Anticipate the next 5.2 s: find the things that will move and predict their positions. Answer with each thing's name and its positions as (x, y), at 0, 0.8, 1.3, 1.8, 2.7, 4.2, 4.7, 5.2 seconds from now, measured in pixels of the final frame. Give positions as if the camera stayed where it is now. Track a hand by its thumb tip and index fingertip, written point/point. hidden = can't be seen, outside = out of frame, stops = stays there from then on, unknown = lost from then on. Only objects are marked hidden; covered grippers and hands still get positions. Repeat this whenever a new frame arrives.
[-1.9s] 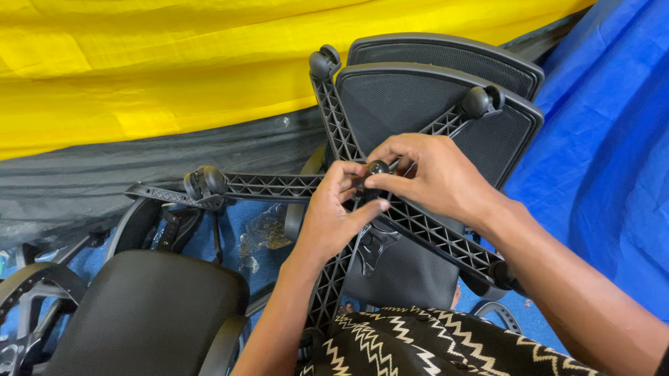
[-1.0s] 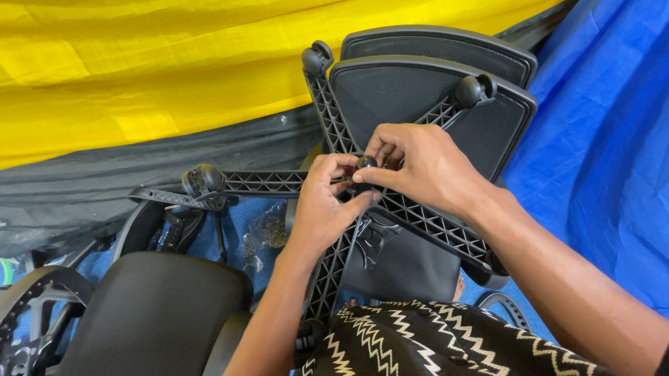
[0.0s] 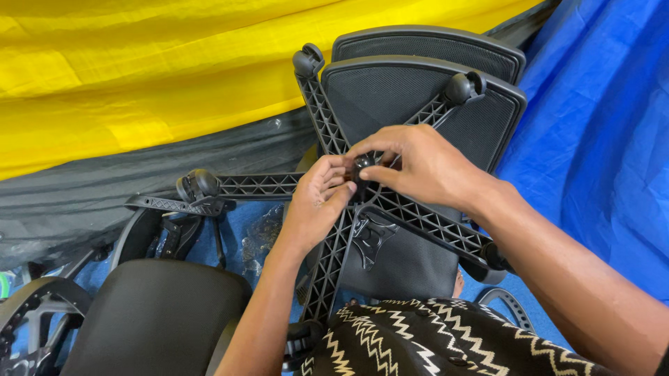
left hand: (357, 186)/(356, 164) (374, 197)/(358, 169) (372, 192)/(357, 170) (371, 188)/(369, 168) (368, 196)/(347, 163) (373, 182)/(348, 161) (372, 189)/(346, 172) (371, 191)/(353, 163)
right hand: (363, 175)/(350, 154) (360, 173)/(358, 154) (362, 180)/(376, 159) (362, 186)/(350, 161) (349, 175)/(358, 156) (370, 168)/(354, 157) (378, 164)/(356, 156) (368, 169)/(366, 154)

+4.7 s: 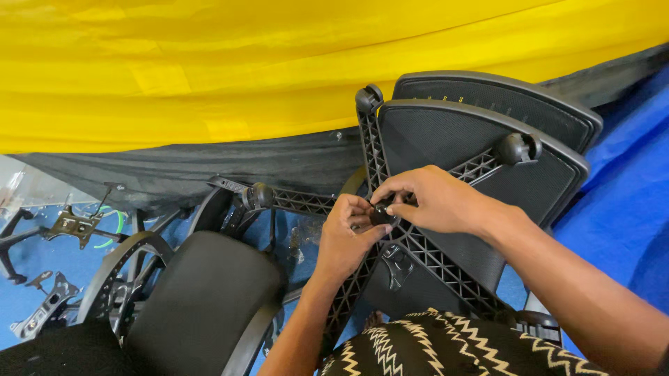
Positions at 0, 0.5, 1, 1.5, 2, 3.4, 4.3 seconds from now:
right hand: (392, 212)/(375, 201) (381, 215)/(385, 201) (381, 216)/(375, 199) (379, 220)/(380, 204) (375, 225)/(374, 207) (370, 221)/(374, 208) (388, 220)/(371, 206)

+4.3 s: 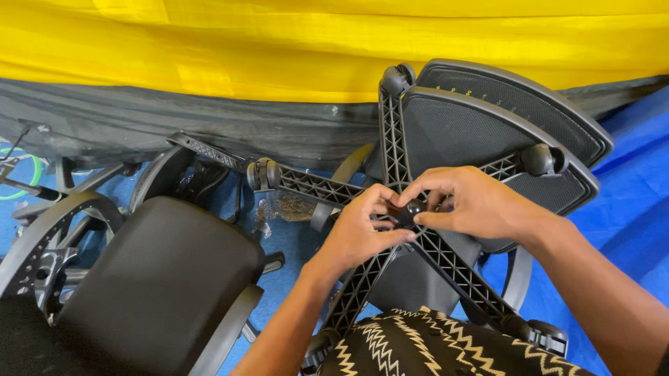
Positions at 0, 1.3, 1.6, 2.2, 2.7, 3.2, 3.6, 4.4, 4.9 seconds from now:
black-handled screwdriver: (410, 212) (424, 199) (418, 202) (413, 201) (431, 201) (420, 213) (414, 211) (421, 209) (419, 201)
left hand: (411, 239)/(398, 207) (425, 213)/(409, 192) (428, 231)/(411, 193) (412, 224)/(394, 196) (426, 201)/(416, 178) (433, 221)/(443, 192) (414, 216)/(424, 195) (424, 217)/(438, 195) (421, 204)/(435, 185)
right hand: (420, 224)/(400, 206) (419, 216)/(412, 190) (408, 209)/(429, 191) (407, 216)/(423, 189) (419, 211)/(420, 188) (409, 232)/(405, 214) (418, 231)/(397, 208) (412, 227)/(407, 211) (413, 222)/(401, 204)

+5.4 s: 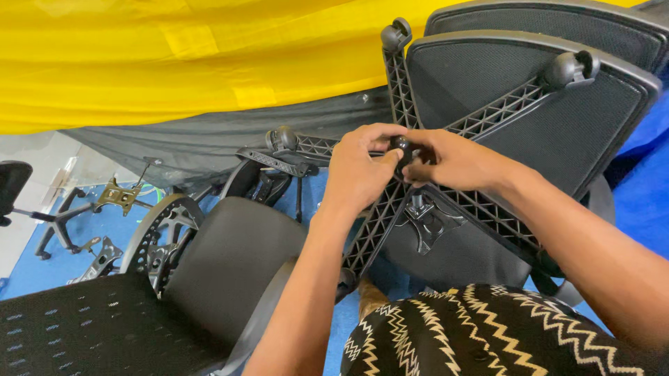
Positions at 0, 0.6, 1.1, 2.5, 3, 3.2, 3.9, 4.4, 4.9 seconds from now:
black-handled screwdriver: (400, 151) (400, 156) (396, 161) (402, 167) (396, 156) stops
left hand: (402, 151)/(403, 130) (393, 160)/(406, 137) (395, 166)/(403, 142) (402, 170)/(418, 149) (392, 157)/(403, 136) (405, 153)/(385, 141) (397, 154)/(386, 130) (398, 154)/(390, 140) (405, 150)/(387, 130)
right hand: (403, 174)/(387, 155) (401, 179)/(388, 165) (402, 181)/(388, 164) (399, 192)/(402, 187) (396, 180)/(388, 168) (395, 176)/(416, 160) (386, 181)/(397, 165) (390, 179)/(407, 164) (386, 176)/(413, 164)

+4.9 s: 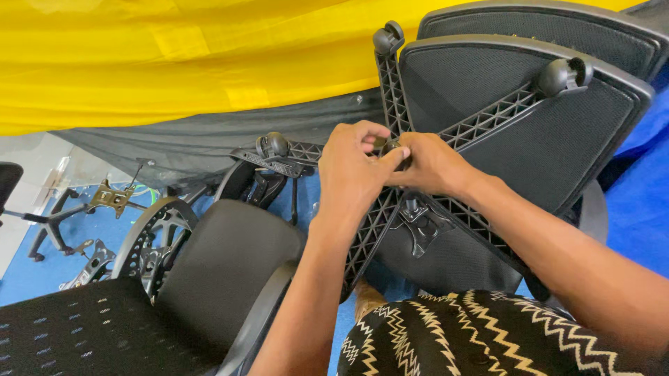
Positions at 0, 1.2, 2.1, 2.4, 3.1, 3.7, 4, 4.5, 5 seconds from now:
left hand: (402, 152)/(384, 132) (397, 155)/(379, 134) (393, 151)/(375, 133) (387, 148)/(397, 123) (392, 142)/(374, 136) (403, 154)/(385, 129) (383, 149)/(406, 131) (385, 149)/(402, 128) (388, 141)/(398, 121)
right hand: (383, 178)/(411, 166) (390, 173)/(402, 156) (392, 173)/(398, 159) (391, 175)/(384, 168) (385, 176)/(392, 158) (399, 163)/(398, 153) (391, 172)/(382, 159) (391, 169)/(393, 165) (396, 167)/(391, 147)

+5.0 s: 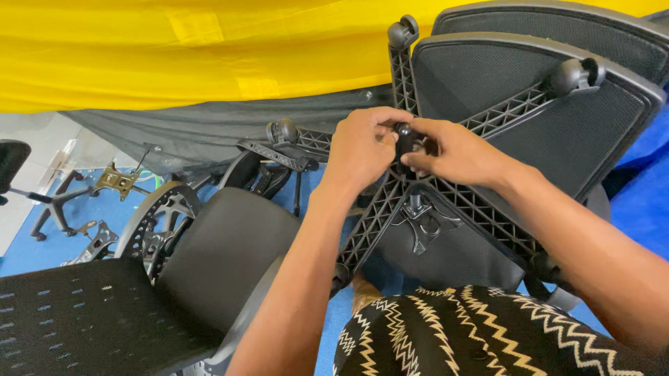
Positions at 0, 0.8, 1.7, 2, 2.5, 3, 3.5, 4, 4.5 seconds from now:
black-handled screwdriver: (403, 139) (399, 138) (400, 136) (407, 136) (409, 122) (380, 123) (357, 112) (346, 119) (355, 93)
left hand: (398, 136)/(408, 116) (393, 140)/(401, 123) (391, 147)/(386, 126) (384, 175)/(391, 138) (373, 171)/(371, 162) (324, 149)/(330, 152) (329, 142)/(337, 144) (348, 150)/(330, 122) (351, 113)/(344, 95)
right hand: (403, 162)/(399, 142) (401, 158)/(409, 141) (400, 158)/(397, 124) (397, 152)/(407, 129) (412, 129)/(410, 111) (381, 131)/(387, 110) (360, 121)/(359, 96) (346, 130)/(345, 106) (356, 102)/(357, 79)

